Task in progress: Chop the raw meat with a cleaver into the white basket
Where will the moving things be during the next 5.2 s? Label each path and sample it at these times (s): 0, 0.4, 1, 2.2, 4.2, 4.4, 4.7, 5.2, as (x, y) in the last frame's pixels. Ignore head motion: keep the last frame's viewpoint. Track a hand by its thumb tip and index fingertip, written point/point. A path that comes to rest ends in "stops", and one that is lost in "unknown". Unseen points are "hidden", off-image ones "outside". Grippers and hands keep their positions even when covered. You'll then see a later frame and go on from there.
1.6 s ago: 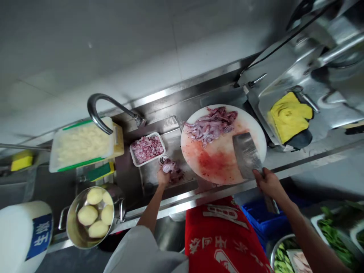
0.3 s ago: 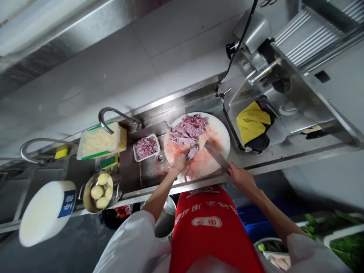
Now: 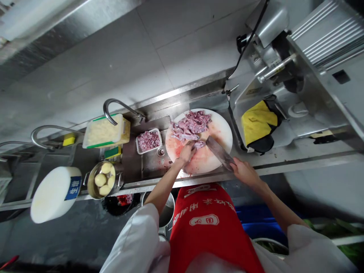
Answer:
steel cleaver: (220, 152) (220, 148) (178, 135) (173, 140) (172, 142) (173, 140) (171, 153) (222, 148)
raw meat piece: (197, 145) (192, 154) (183, 154) (180, 158) (172, 165) (142, 175) (129, 171) (177, 152)
left hand: (196, 149)/(197, 143) (188, 162)/(187, 157) (187, 159)/(183, 153) (181, 163)/(180, 161) (169, 167)/(167, 168) (145, 175)/(143, 174) (132, 170)/(128, 169) (179, 155)/(174, 152)
right hand: (232, 165)/(233, 165) (233, 165)/(233, 165) (191, 149)/(194, 148) (185, 153)/(189, 152) (184, 153)/(185, 148) (185, 151)/(187, 147) (184, 162)/(186, 159) (229, 166)/(233, 164)

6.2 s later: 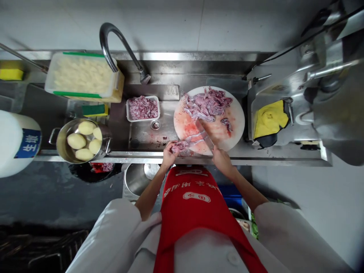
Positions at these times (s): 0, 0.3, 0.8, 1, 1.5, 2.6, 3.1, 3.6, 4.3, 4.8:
steel cleaver: (205, 135) (201, 131) (211, 136) (211, 135) (216, 136) (175, 120) (200, 124) (219, 136) (193, 124) (190, 114)
raw meat piece: (181, 147) (180, 146) (191, 142) (161, 137) (188, 136) (184, 138) (164, 134) (191, 135) (186, 141) (187, 139)
left hand: (181, 151)/(177, 149) (186, 146)/(182, 147) (191, 139)/(185, 141) (173, 132)/(167, 133) (187, 140)/(190, 134) (180, 144)/(185, 141) (171, 136)/(164, 135) (187, 141)/(185, 134) (181, 149)/(182, 144) (181, 149)/(183, 144)
right hand: (213, 154)/(213, 150) (210, 147)/(210, 145) (218, 155)/(217, 151) (218, 156)/(217, 151) (222, 156)/(223, 154) (188, 133)/(189, 129) (210, 138)/(210, 136) (228, 153)/(230, 152) (202, 139)/(205, 134) (201, 133)/(203, 130)

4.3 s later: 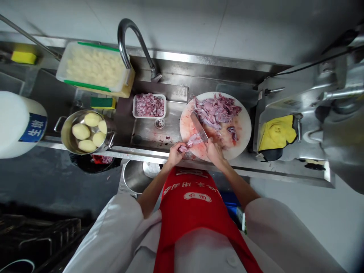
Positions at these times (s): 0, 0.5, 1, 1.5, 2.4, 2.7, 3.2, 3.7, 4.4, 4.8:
steel cleaver: (199, 127) (197, 117) (195, 126) (195, 126) (201, 127) (196, 125) (200, 131) (200, 119) (196, 128) (200, 111)
left hand: (185, 150)/(186, 146) (184, 151)/(186, 146) (184, 151)/(187, 146) (187, 149)/(188, 145) (189, 151)/(189, 148) (194, 148)/(195, 145) (195, 150)/(199, 143) (194, 150)/(195, 145) (192, 150)/(194, 146) (192, 150)/(192, 147)
right hand: (207, 143)/(210, 139) (206, 138)/(209, 135) (204, 143)/(206, 138) (203, 146)/(205, 142) (208, 146)/(209, 144) (203, 143)/(205, 139) (210, 149)/(210, 148) (209, 142)/(212, 138) (203, 144)/(204, 141) (206, 136)/(210, 132)

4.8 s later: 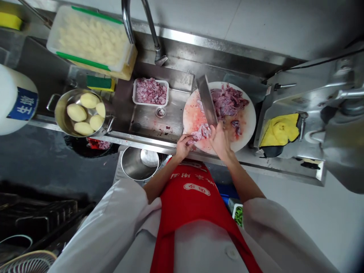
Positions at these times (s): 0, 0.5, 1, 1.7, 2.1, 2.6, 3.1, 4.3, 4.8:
steel cleaver: (207, 101) (203, 134) (223, 135) (215, 138) (214, 134) (216, 142) (211, 129) (190, 120) (228, 148)
raw meat piece: (200, 134) (190, 137) (205, 131) (201, 135) (192, 145) (199, 137) (199, 136) (196, 141) (212, 133)
left hand: (195, 142)/(195, 139) (188, 138)/(188, 137) (200, 120)/(200, 113) (198, 141)/(203, 137) (193, 144)/(198, 145) (202, 140)/(201, 132) (194, 139)/(193, 138) (199, 143)/(200, 141) (215, 137)/(215, 129)
right hand: (211, 128)/(215, 125) (209, 151)/(211, 150) (226, 153)/(226, 153) (224, 154)/(224, 153) (224, 151)/(225, 148) (225, 157)/(226, 156) (220, 149)/(222, 147) (201, 139)/(202, 136) (232, 164)/(229, 163)

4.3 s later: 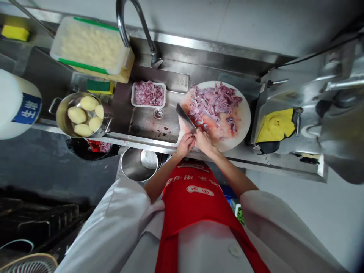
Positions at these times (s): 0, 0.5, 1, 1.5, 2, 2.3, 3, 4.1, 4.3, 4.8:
steel cleaver: (186, 118) (224, 145) (196, 134) (197, 123) (208, 139) (212, 137) (205, 111) (200, 124) (228, 125) (226, 144)
raw meat piece: (192, 139) (208, 130) (194, 118) (144, 80) hidden hidden hidden hidden hidden hidden
raw meat piece: hidden hidden hidden hidden (190, 117) (182, 113) (202, 133) (195, 137) (205, 131) (204, 133)
left hand: (195, 140)/(196, 139) (210, 134)/(211, 126) (195, 123)/(194, 114) (153, 77)/(155, 80) (184, 116)/(188, 115) (185, 114)/(189, 114) (196, 140)/(196, 140) (199, 141)/(202, 140) (199, 138)/(205, 137) (208, 136)/(206, 130)
right hand: (197, 137)/(198, 133) (229, 160)/(226, 160) (194, 146)/(192, 146) (197, 140)/(198, 141) (211, 155)/(210, 154) (216, 152)/(215, 152) (218, 133)/(219, 127) (211, 139)/(212, 138) (233, 144)/(234, 144) (232, 161)/(231, 161)

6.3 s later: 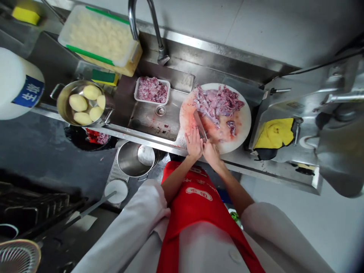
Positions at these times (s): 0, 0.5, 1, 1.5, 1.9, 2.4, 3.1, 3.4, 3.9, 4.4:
steel cleaver: (200, 126) (202, 112) (214, 148) (159, 101) (209, 142) (207, 139) (219, 133) (215, 120) (205, 113) (207, 121)
raw meat piece: (197, 138) (202, 139) (208, 139) (149, 86) hidden hidden hidden hidden hidden hidden
raw meat piece: hidden hidden hidden hidden (208, 109) (203, 93) (204, 132) stops
left hand: (202, 141)/(198, 130) (200, 143)/(199, 133) (216, 144)/(214, 129) (143, 80)/(141, 78) (203, 110)/(209, 112) (205, 94)/(203, 94) (205, 128)/(201, 124) (200, 135)/(199, 131) stops
right hand: (203, 144)/(206, 145) (207, 130)/(207, 127) (210, 162)/(208, 164) (162, 117)/(163, 118) (202, 158)/(201, 160) (207, 158)/(205, 156) (221, 151)/(223, 144) (219, 140)/(219, 137) (210, 130)/(211, 129) (210, 137)/(211, 135)

